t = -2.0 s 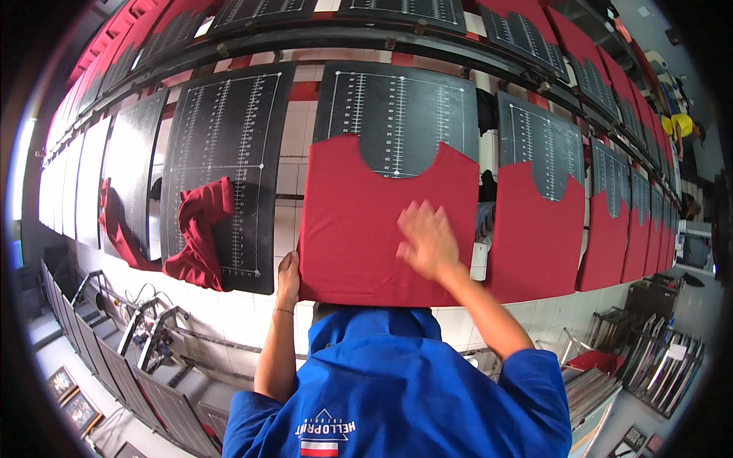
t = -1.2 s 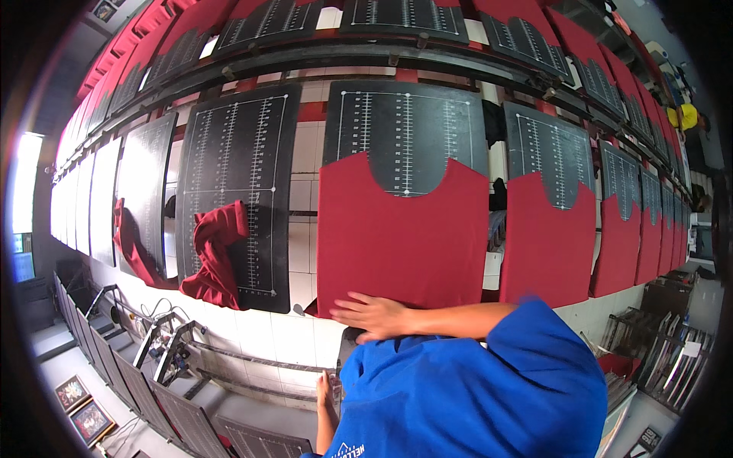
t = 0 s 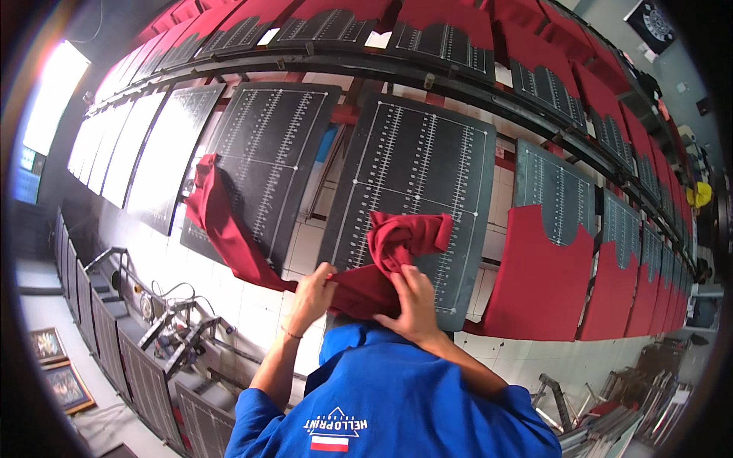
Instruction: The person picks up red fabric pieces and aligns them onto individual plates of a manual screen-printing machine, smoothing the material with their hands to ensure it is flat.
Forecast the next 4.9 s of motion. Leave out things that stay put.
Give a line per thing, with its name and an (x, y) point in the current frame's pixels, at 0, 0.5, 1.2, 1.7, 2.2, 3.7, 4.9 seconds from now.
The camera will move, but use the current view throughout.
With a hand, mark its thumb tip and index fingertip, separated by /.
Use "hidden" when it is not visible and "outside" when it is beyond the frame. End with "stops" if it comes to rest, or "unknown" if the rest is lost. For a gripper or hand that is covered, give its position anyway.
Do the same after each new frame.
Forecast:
red fabric shirt panel: (387, 261) (348, 225) (482, 268) (415, 124) (392, 205) (398, 252) (397, 251)
left hand: (336, 283)/(334, 274) (212, 181)/(222, 157) unknown
right hand: (382, 306)/(395, 276) (625, 267)/(636, 227) (388, 312)/(431, 237) (684, 134)/(683, 117) (500, 317)/(498, 302) (452, 350)/(451, 353) (461, 203)/(470, 183)

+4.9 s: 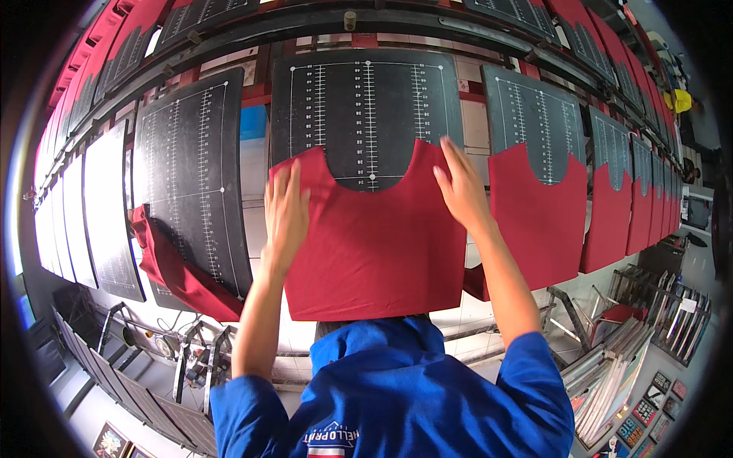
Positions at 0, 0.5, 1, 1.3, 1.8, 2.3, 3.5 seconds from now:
left hand: (306, 189)/(298, 162) (309, 146)/(301, 147) (312, 142)/(302, 141) (271, 155)/(255, 150) (273, 243)/(287, 244) (280, 304)/(293, 311) (194, 288)/(195, 291)
right hand: (434, 169)/(441, 141) (433, 141)/(439, 141) (432, 136)/(440, 135) (484, 147)/(497, 146) (391, 208)/(411, 176) (273, 184)/(269, 143) (258, 315)/(251, 275)

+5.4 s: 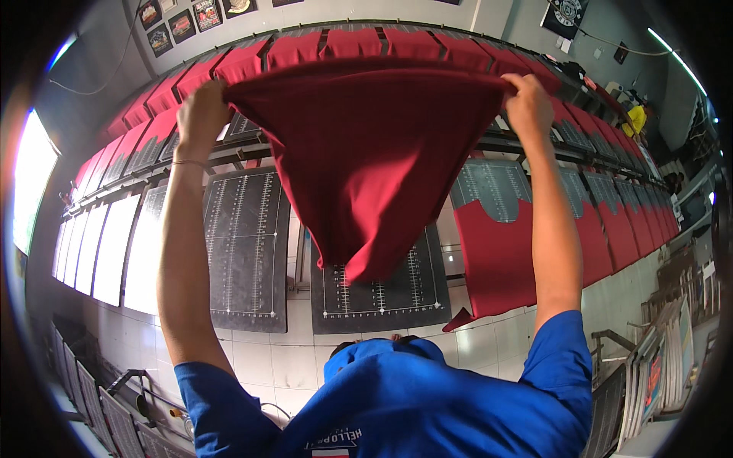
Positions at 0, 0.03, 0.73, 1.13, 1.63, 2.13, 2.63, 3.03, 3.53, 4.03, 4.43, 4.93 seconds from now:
red fabric shirt panel: (366, 160) (367, 158) (371, 226) (376, 256) (374, 276) (382, 298) (378, 297) (378, 290) stops
left hand: (220, 99)/(222, 91) (213, 92)/(214, 84) (274, 307)/(282, 294) (303, 307)/(305, 305) (304, 334)/(314, 341) (312, 367)/(305, 369) (336, 217)/(334, 216) (333, 213)/(327, 214) (308, 247)/(299, 241) (301, 311)/(310, 313) (300, 338)/(309, 348) (322, 405)/(327, 410)
right hand: (521, 96)/(510, 76) (526, 90)/(515, 68) (480, 279)/(476, 269) (452, 287)/(452, 281) (455, 322)/(448, 323) (452, 356)/(454, 362) (415, 215)/(416, 213) (413, 209)/(415, 210) (446, 238)/(450, 234) (461, 311)/(462, 314) (387, 236)/(398, 216) (310, 228)/(313, 203)

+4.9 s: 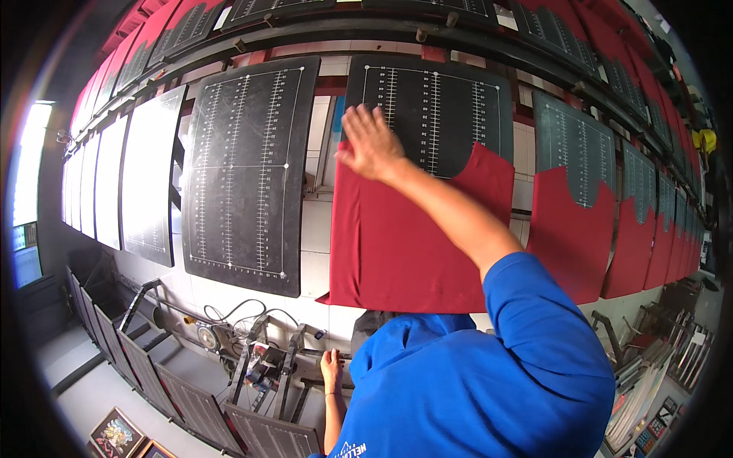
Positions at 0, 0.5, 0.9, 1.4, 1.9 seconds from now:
left hand: (333, 348)/(337, 353) (407, 302)/(393, 275) (396, 179)/(371, 154) (482, 173)/(467, 143) (506, 267)/(511, 247)
right hand: (337, 156)/(344, 118) (467, 160)/(470, 126) (447, 333)/(443, 307) (490, 321)/(503, 307) (547, 316)/(545, 310)

